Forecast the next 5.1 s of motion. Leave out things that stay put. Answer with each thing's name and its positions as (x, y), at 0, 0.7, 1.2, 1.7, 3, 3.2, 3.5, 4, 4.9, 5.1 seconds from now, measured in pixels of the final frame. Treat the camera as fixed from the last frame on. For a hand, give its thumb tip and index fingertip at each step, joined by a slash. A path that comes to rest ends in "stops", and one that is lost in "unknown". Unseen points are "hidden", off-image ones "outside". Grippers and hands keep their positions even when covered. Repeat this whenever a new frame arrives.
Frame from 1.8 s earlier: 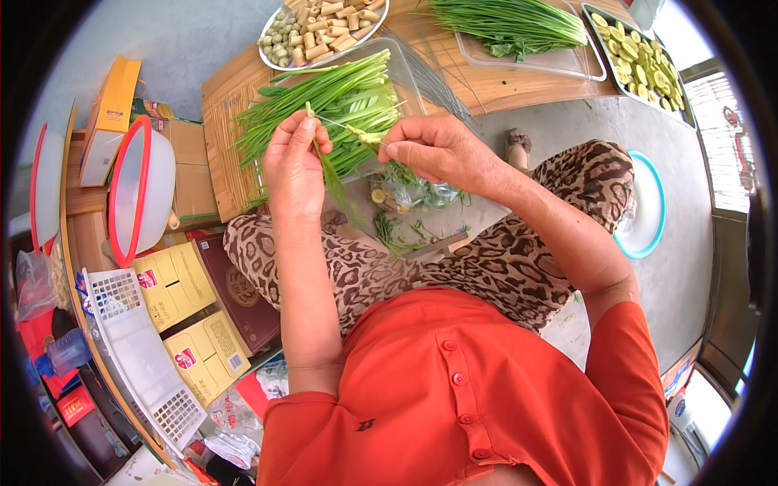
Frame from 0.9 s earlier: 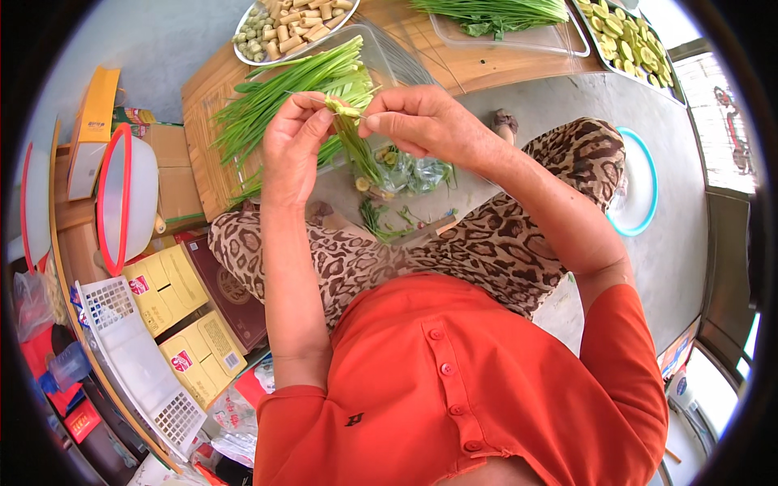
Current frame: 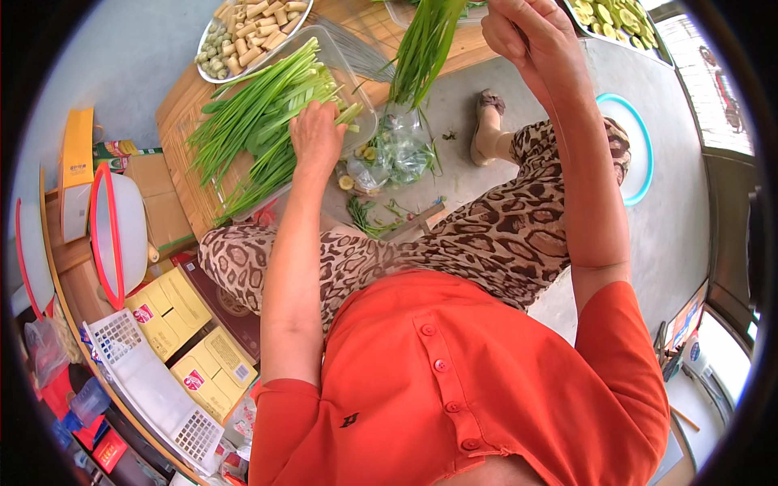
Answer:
metal skewer with threaded chives: (428, 43) (432, 44) (428, 47) (425, 50) (261, 272) (261, 252) (256, 230) (261, 232) (249, 234) (253, 218)
handful of chive stalks: hidden hidden hidden (309, 132) (232, 262) (232, 254) (236, 245) (245, 243) (255, 252) (254, 238)
left hand: (341, 125)/(333, 117) (316, 118)/(312, 113) (343, 117)/(336, 111) (350, 124)/(342, 111) (179, 218)/(189, 208) (184, 208)/(196, 199) (202, 203)/(207, 195) (205, 202)/(212, 189) (225, 207)/(235, 195) (218, 195)/(228, 176)
right hand: outside outside outside outside (292, 275)/(296, 279) (286, 258)/(292, 262) (280, 242)/(286, 248) (285, 239)/(291, 248) (272, 238)/(280, 246) (273, 221)/(279, 228)

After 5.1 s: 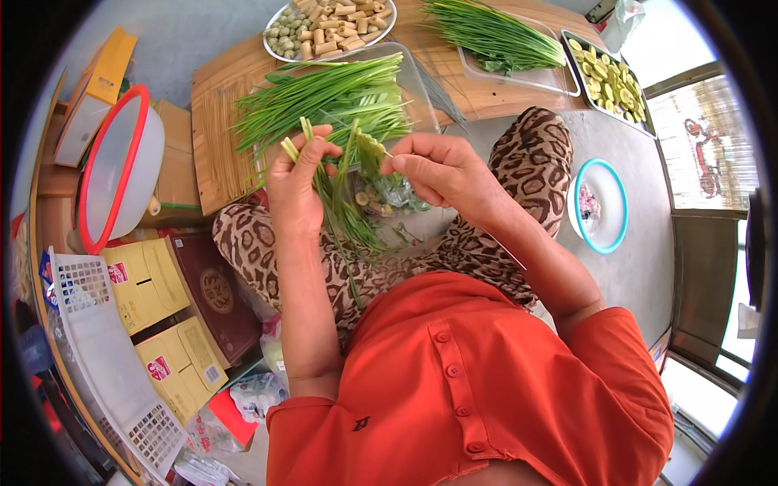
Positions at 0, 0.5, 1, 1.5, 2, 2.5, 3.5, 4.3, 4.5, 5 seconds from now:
metal skewer with threaded chives: (370, 156) (371, 174) (373, 171) (373, 171) (373, 171) (373, 170) (375, 172) (371, 166) (371, 155) (381, 122)
handful of chive stalks: (328, 192) (328, 189) (334, 194) (338, 194) (338, 195) (338, 198) (337, 192) (332, 189) (332, 186) (367, 211)
left hand: (316, 137)/(321, 129) (305, 132)/(314, 127) (314, 139)/(316, 131) (316, 132)/(322, 133) (319, 136)/(323, 132) (324, 137)/(330, 136) (333, 133)/(334, 120) (346, 139)/(345, 121) (348, 138)/(348, 119) (403, 155)/(409, 173)
right hand: (396, 160)/(387, 174) (399, 177)/(393, 191) (400, 176)/(393, 190) unknown

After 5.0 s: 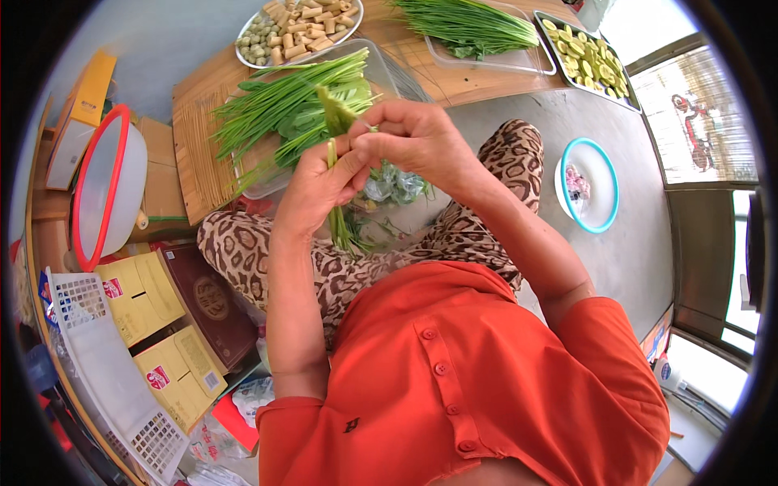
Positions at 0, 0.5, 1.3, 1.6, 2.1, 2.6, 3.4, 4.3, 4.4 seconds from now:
metal skewer with threaded chives: (340, 115) (330, 139) (358, 130) (359, 158) (348, 165) (348, 164) (371, 145) (345, 160) (346, 159)
handful of chive stalks: (336, 204) (344, 209) (325, 203) (312, 197) (314, 196) (313, 194) (298, 199) (315, 182) (315, 181)
left hand: (367, 146)/(375, 164) (383, 166)/(382, 180) (326, 138)/(338, 132) (290, 131)/(309, 122) (294, 129)/(315, 122) (294, 128)/(314, 120) (286, 131)/(308, 122) (289, 125)/(302, 117) (290, 125)/(302, 117)
right hand: (363, 141)/(358, 141) (362, 158)/(356, 156) (384, 133)/(377, 144) (390, 165)/(381, 179) (383, 172)/(374, 185) (381, 169)/(375, 184) (400, 149)/(390, 162) (378, 165)/(371, 180) (377, 165)/(371, 180)

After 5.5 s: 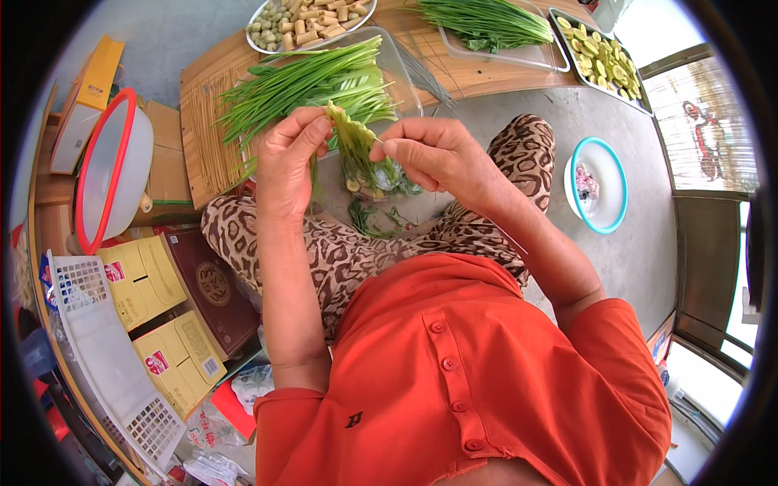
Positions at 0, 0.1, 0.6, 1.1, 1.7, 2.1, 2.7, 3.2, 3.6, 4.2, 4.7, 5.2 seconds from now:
metal skewer with threaded chives: (354, 136) (354, 137) (363, 139) (392, 145) (457, 145) (459, 148) (450, 149) (455, 149) (458, 144) (378, 155) (366, 151) (330, 149)
small bunch of three chive stalks: hidden hidden hidden hidden hidden hidden (297, 69) (280, 55) (326, 88) (286, 162) (278, 163) (292, 161)
left hand: (319, 121)/(328, 109) (325, 118)/(332, 103) (350, 119)/(362, 107) (385, 130)/(393, 121) (350, 60)/(347, 52) (348, 63)/(344, 50) (342, 51)/(338, 51) (324, 17)/(325, 26) (273, 14)/(321, 22) (250, 107)/(267, 106) (260, 111)/(266, 103) (282, 109)/(289, 105)
right hand: (389, 145)/(379, 162) (389, 140)/(380, 160) (422, 139)/(412, 160) (433, 140)/(426, 157) (483, 157)/(474, 163) (480, 159)/(472, 166) (473, 156)/(465, 164) (478, 157)/(470, 164) (488, 155)/(479, 162) (416, 157)/(408, 171) (401, 158)/(393, 173) (370, 159)/(363, 174)

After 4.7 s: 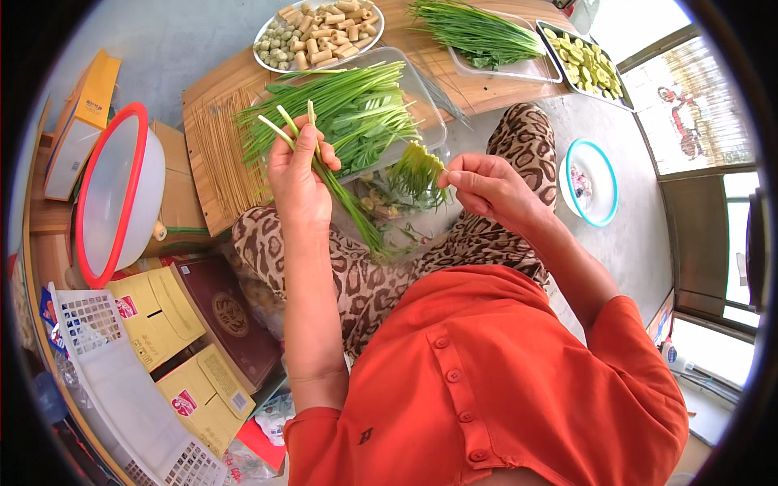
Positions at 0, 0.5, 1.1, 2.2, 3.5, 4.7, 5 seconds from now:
metal skewer with threaded chives: (418, 168) (395, 165) (419, 148) (426, 147) (424, 137) (426, 149) (428, 149)
small bunch of three chive stalks: (328, 180) (344, 178) (369, 168) (371, 164) (371, 159) (373, 165) (370, 169)
left hand: (308, 126)/(312, 119) (333, 126)/(336, 122) (364, 116)/(360, 111) (360, 115)/(362, 108) (375, 123)/(372, 113) (364, 117)/(369, 109) (360, 119)/(365, 111)
right hand: (452, 173)/(444, 187) (435, 174)/(427, 189) (457, 161)/(445, 175) (462, 161)/(450, 174) (459, 154)/(446, 167) (464, 164)/(453, 178) unknown

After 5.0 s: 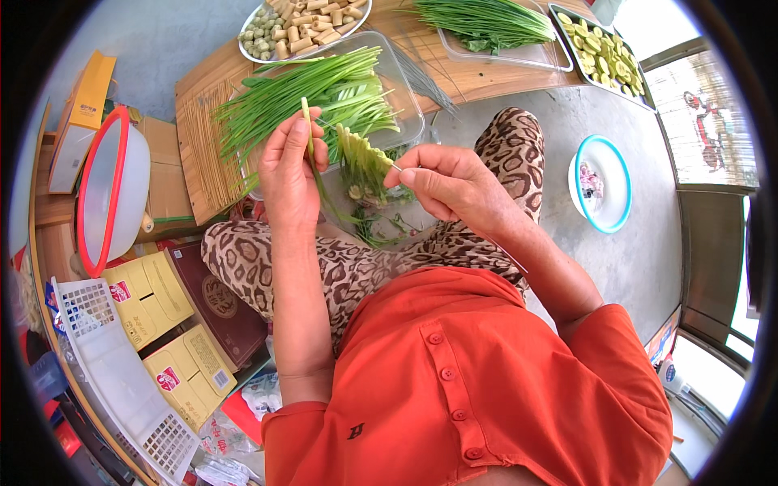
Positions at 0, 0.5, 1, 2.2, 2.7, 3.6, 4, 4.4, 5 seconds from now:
metal skewer with threaded chives: (365, 155) (369, 154) (376, 140) (479, 131) (496, 127) (504, 108) (512, 126) (522, 126) (506, 124)
thin green stem scraps: hidden hidden hidden hidden hidden (354, 120) (391, 189) (357, 181) hidden
left hand: (301, 122)/(313, 110) (306, 120)/(320, 111) (341, 117)/(347, 107) (346, 119)/(345, 121) (370, 114)/(368, 110) (381, 113)/(377, 109) (419, 206)/(407, 203) (410, 167)/(402, 161) (401, 168)/(397, 165)

